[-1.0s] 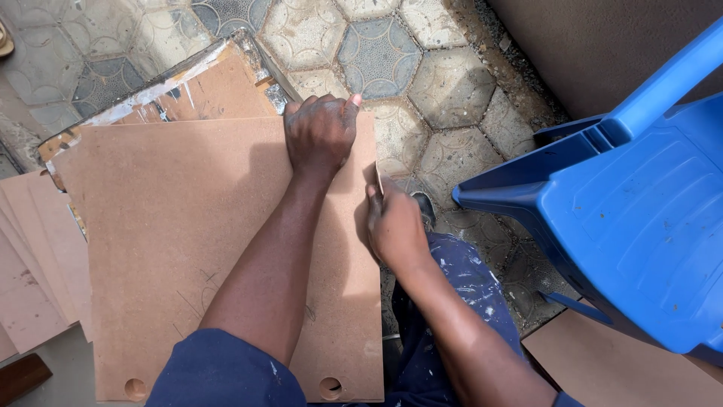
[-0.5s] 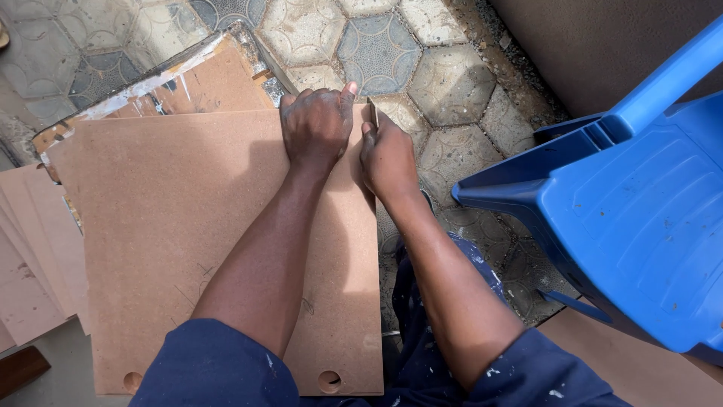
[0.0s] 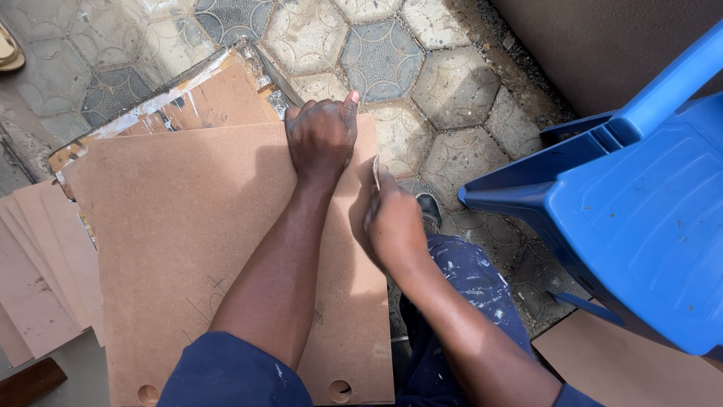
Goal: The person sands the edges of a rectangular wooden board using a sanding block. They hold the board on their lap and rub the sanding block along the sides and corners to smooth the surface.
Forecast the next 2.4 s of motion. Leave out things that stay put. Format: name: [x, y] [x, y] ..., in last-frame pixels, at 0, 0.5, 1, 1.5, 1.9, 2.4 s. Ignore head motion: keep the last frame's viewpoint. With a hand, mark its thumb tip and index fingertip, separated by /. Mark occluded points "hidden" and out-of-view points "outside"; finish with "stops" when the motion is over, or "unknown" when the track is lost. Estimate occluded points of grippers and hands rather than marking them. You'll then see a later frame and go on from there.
thin sanding block: [376, 176] [370, 114] [366, 148] [360, 102] [357, 89] [357, 112]
left hand: [351, 92]/[342, 121] [346, 85]/[336, 117] [344, 148]/[310, 117] [346, 149]/[316, 113] [348, 153]/[336, 116] [314, 154]/[303, 115]
right hand: [377, 191]/[376, 176] [366, 118]/[368, 119] [358, 149]/[363, 137] [353, 110]/[358, 107] [359, 97]/[356, 108] [318, 129]/[336, 79]

